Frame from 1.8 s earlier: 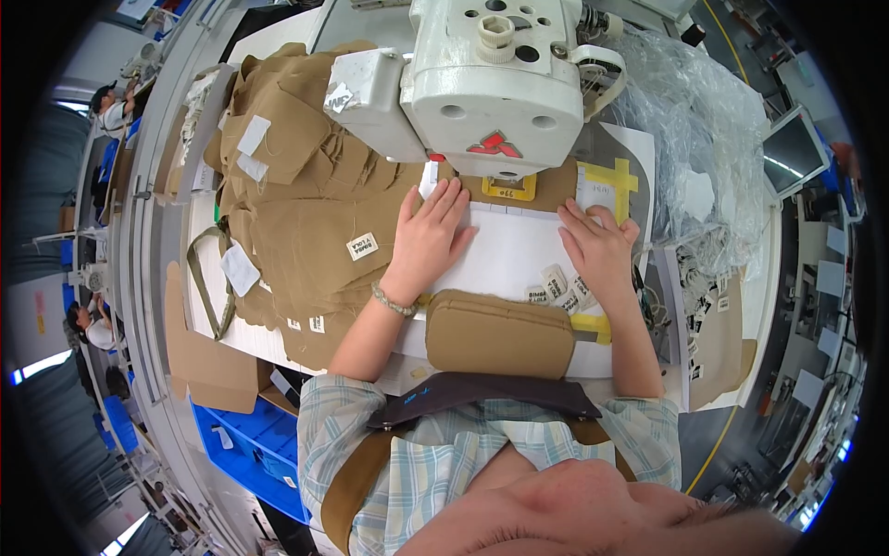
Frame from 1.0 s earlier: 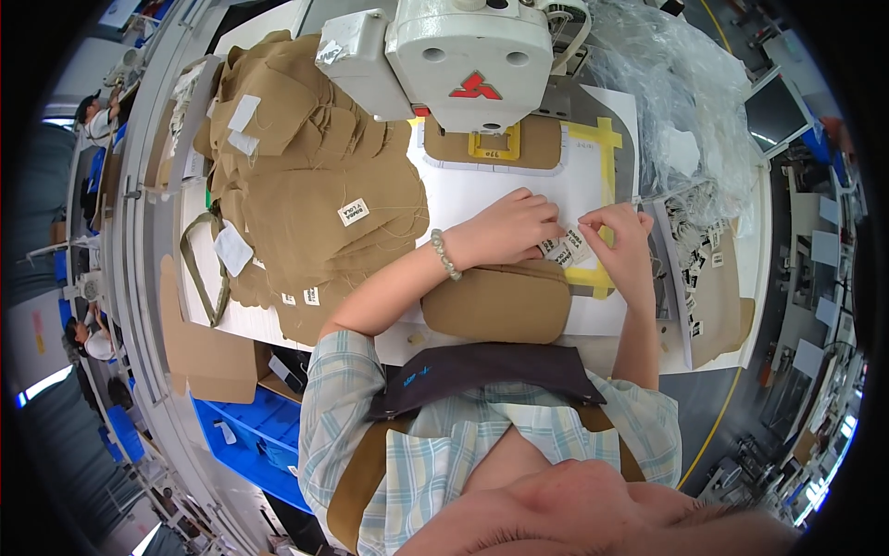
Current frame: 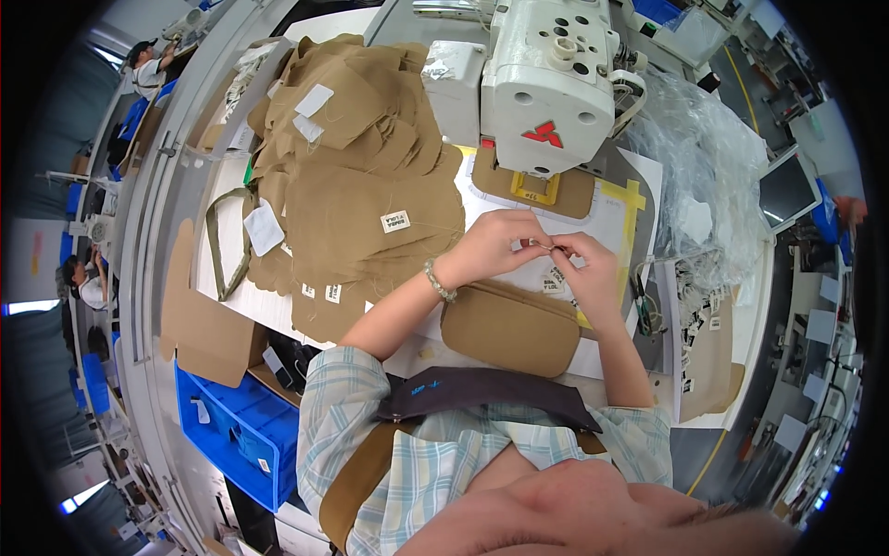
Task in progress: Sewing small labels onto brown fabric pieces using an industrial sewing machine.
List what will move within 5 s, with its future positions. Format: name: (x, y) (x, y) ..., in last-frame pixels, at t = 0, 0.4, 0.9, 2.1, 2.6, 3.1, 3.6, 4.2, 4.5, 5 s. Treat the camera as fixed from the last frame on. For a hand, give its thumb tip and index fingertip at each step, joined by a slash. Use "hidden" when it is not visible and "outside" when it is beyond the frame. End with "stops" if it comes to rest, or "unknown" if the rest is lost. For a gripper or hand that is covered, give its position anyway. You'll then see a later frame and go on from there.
brown fabric piece: (563, 195) (563, 195) (563, 195) (551, 183) (536, 199) (536, 203) (534, 202) (525, 201) (524, 201) (521, 188)
white label with black lettering: (547, 247) (545, 250) (537, 192) (534, 185) hidden hidden hidden hidden hidden hidden
left hand: (543, 250)/(547, 247) (523, 248)/(525, 245) (515, 234)/(519, 223) (526, 239)/(533, 195) (521, 228)/(526, 189) (510, 223)/(518, 196) (518, 227)/(524, 186) (503, 222)/(500, 186) (503, 222)/(498, 187) (497, 213)/(493, 179)
right hand: (551, 254)/(555, 240) (554, 259)/(561, 253) (547, 201)/(544, 192) (549, 220)/(544, 197) (549, 218)/(539, 192) (550, 216)/(537, 191) (551, 214)/(537, 191) (552, 210)/(536, 191) (551, 212)/(534, 192) (552, 199)/(537, 180)

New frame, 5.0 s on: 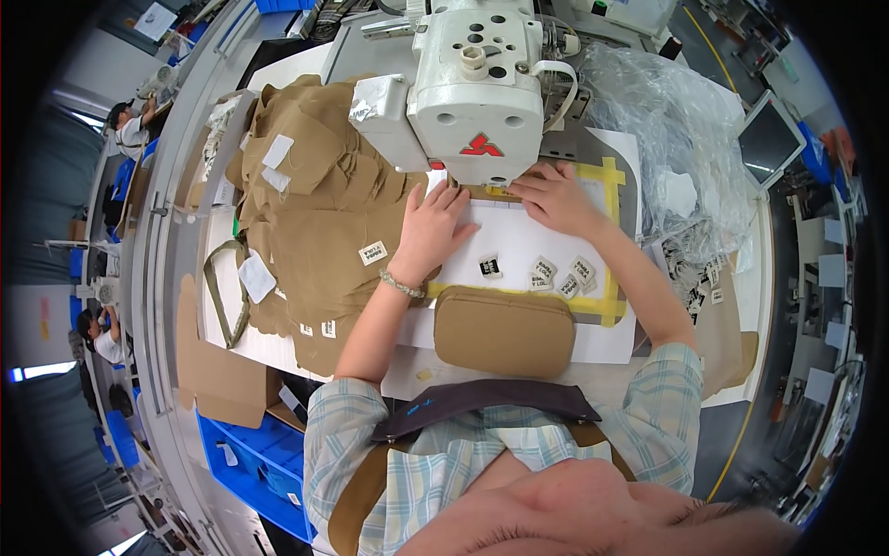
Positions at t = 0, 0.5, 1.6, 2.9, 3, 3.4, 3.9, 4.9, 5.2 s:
brown fabric piece: (492, 196) (489, 197) (491, 204) (510, 195) (508, 196) (503, 195) (511, 198) (503, 231) (501, 229)
white label with black lettering: hidden hidden hidden hidden hidden hidden (505, 188) (502, 230) (498, 228)
left hand: (473, 226)/(464, 193) (475, 225)/(464, 190) (474, 222)/(484, 196) (475, 211)/(481, 191) (475, 211)/(482, 189) (468, 222)/(464, 182) (457, 224)/(447, 188) (461, 241)/(452, 239) (462, 231)/(443, 198)
right hand: (526, 201)/(507, 185) (528, 208)/(512, 190) (515, 222)/(508, 209) (526, 216)/(524, 212) (525, 216)/(524, 213) (525, 209)/(523, 204) (539, 220)/(538, 216) (543, 253)/(551, 247) (636, 298)/(655, 289)

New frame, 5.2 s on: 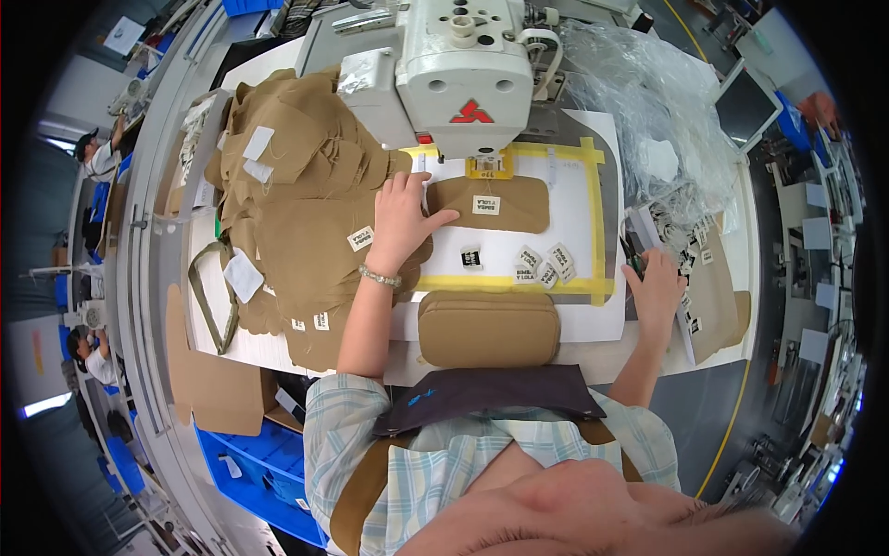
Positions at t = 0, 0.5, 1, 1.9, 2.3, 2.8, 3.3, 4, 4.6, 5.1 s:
brown fabric piece: (489, 204) (492, 207) (415, 201) (378, 228) (364, 237) stops
white label with black lettering: (486, 204) (485, 203) (412, 206) (380, 232) (374, 243) stops
black thread snips: (635, 256) (655, 271) (518, 192) (453, 189) (509, 193) (619, 221) (618, 225) (621, 231) (635, 249) (635, 249)
left hand: (450, 210)/(428, 179) (454, 208)/(437, 204) (395, 224)/(373, 213) (364, 246)/(339, 224) (346, 255)/(319, 232) (325, 256)/(301, 235) (318, 258)/(297, 238) (456, 253)/(462, 224) (462, 269)/(469, 243) (470, 262)/(480, 246)
right hand: (628, 265)/(646, 255) (649, 266)/(655, 272) (520, 200)/(522, 180) (471, 196)/(462, 181) (521, 195)/(518, 172) (618, 219)/(625, 204) (617, 224)/(625, 210) (618, 233)/(630, 218) (584, 244)/(588, 234) (675, 161)/(672, 149)

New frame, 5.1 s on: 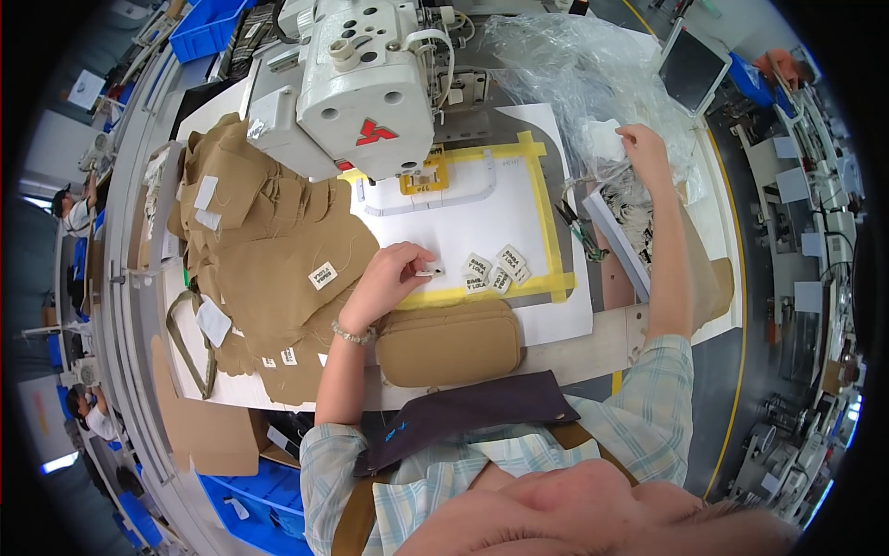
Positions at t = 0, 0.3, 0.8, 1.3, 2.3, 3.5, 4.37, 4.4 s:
thin white backing sheet: (604, 139) (606, 139) (605, 137) (625, 130) (530, 194) (522, 210) (556, 202) (552, 201)
left hand: (423, 280)/(429, 261) (425, 280)/(431, 261) (422, 281)/(430, 259) (423, 282)/(435, 260) (450, 265)/(455, 243) (450, 255)/(453, 237) stops
right hand: (624, 139)/(619, 127) (623, 140)/(617, 125) (618, 134)/(616, 128) (643, 128)/(640, 114) (555, 180)/(552, 172) (536, 196)/(534, 195) (548, 196)/(550, 186) (546, 196)/(549, 186)

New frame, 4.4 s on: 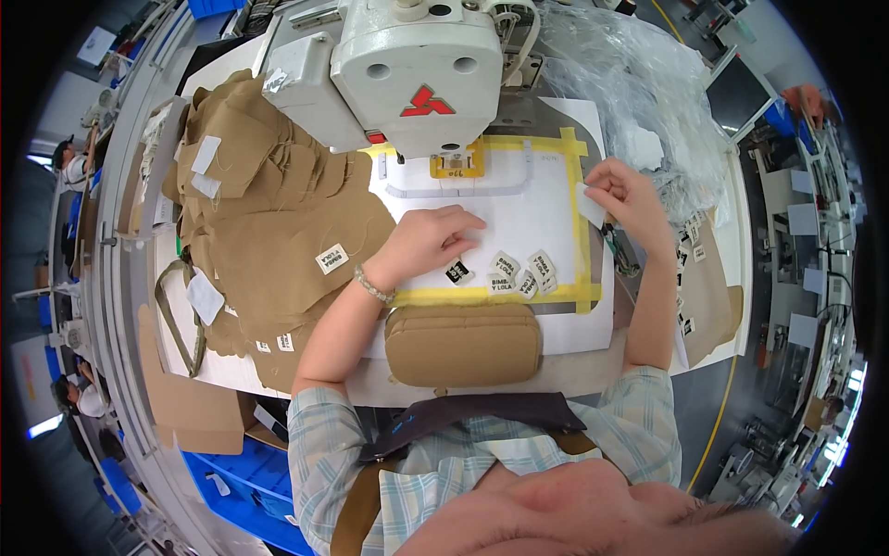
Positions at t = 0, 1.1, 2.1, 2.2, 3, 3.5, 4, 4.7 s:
thin white backing sheet: (592, 206) (481, 201) (466, 184) (467, 186) (470, 185) (461, 168) (464, 165) (458, 159)
left hand: (473, 247)/(479, 228) (451, 216)/(456, 210) (450, 234)/(462, 192) (450, 234)/(461, 189) (453, 233)/(460, 185) (459, 232)/(463, 184) (460, 230)/(464, 184) (437, 337)/(445, 308)
right hand: (585, 199)/(590, 189) (519, 228)/(511, 203) (492, 216)/(482, 190) (492, 214)/(485, 186) unknown

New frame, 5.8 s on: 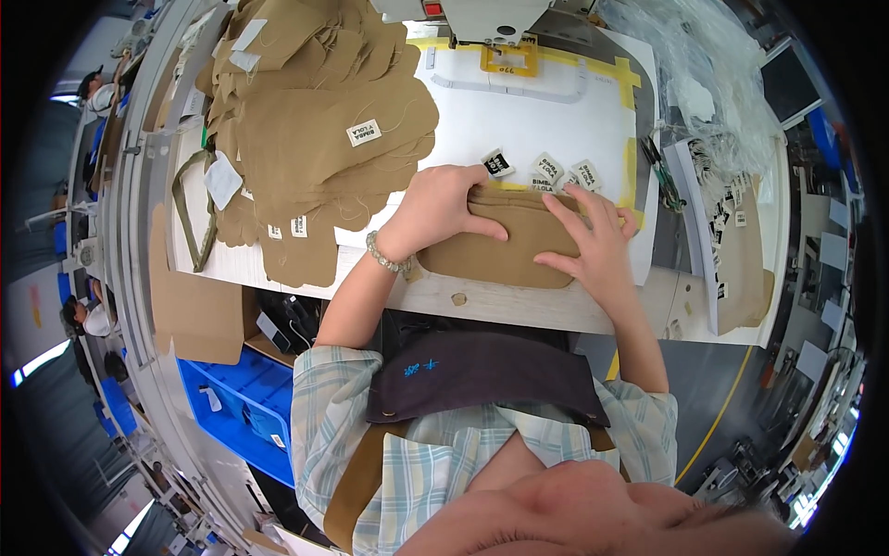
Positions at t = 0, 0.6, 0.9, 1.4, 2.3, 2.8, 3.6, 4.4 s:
brown fabric piece: (500, 245) (500, 245) (519, 239) (510, 242) (498, 236) (484, 239) (492, 238) (509, 129)
left hand: (506, 240)/(474, 199) (500, 221)/(509, 195) (502, 220)/(507, 207) (502, 226)/(505, 213) (448, 269)/(440, 203) (442, 251)/(428, 174) (458, 269)/(440, 234) (436, 139)/(454, 115)
right hand: (539, 261)/(550, 198) (540, 246)/(553, 203) (541, 249)/(552, 210) (554, 244)/(546, 227) (558, 264)/(548, 242) (566, 294)/(552, 286) (558, 279)/(564, 247) (572, 163)/(557, 140)

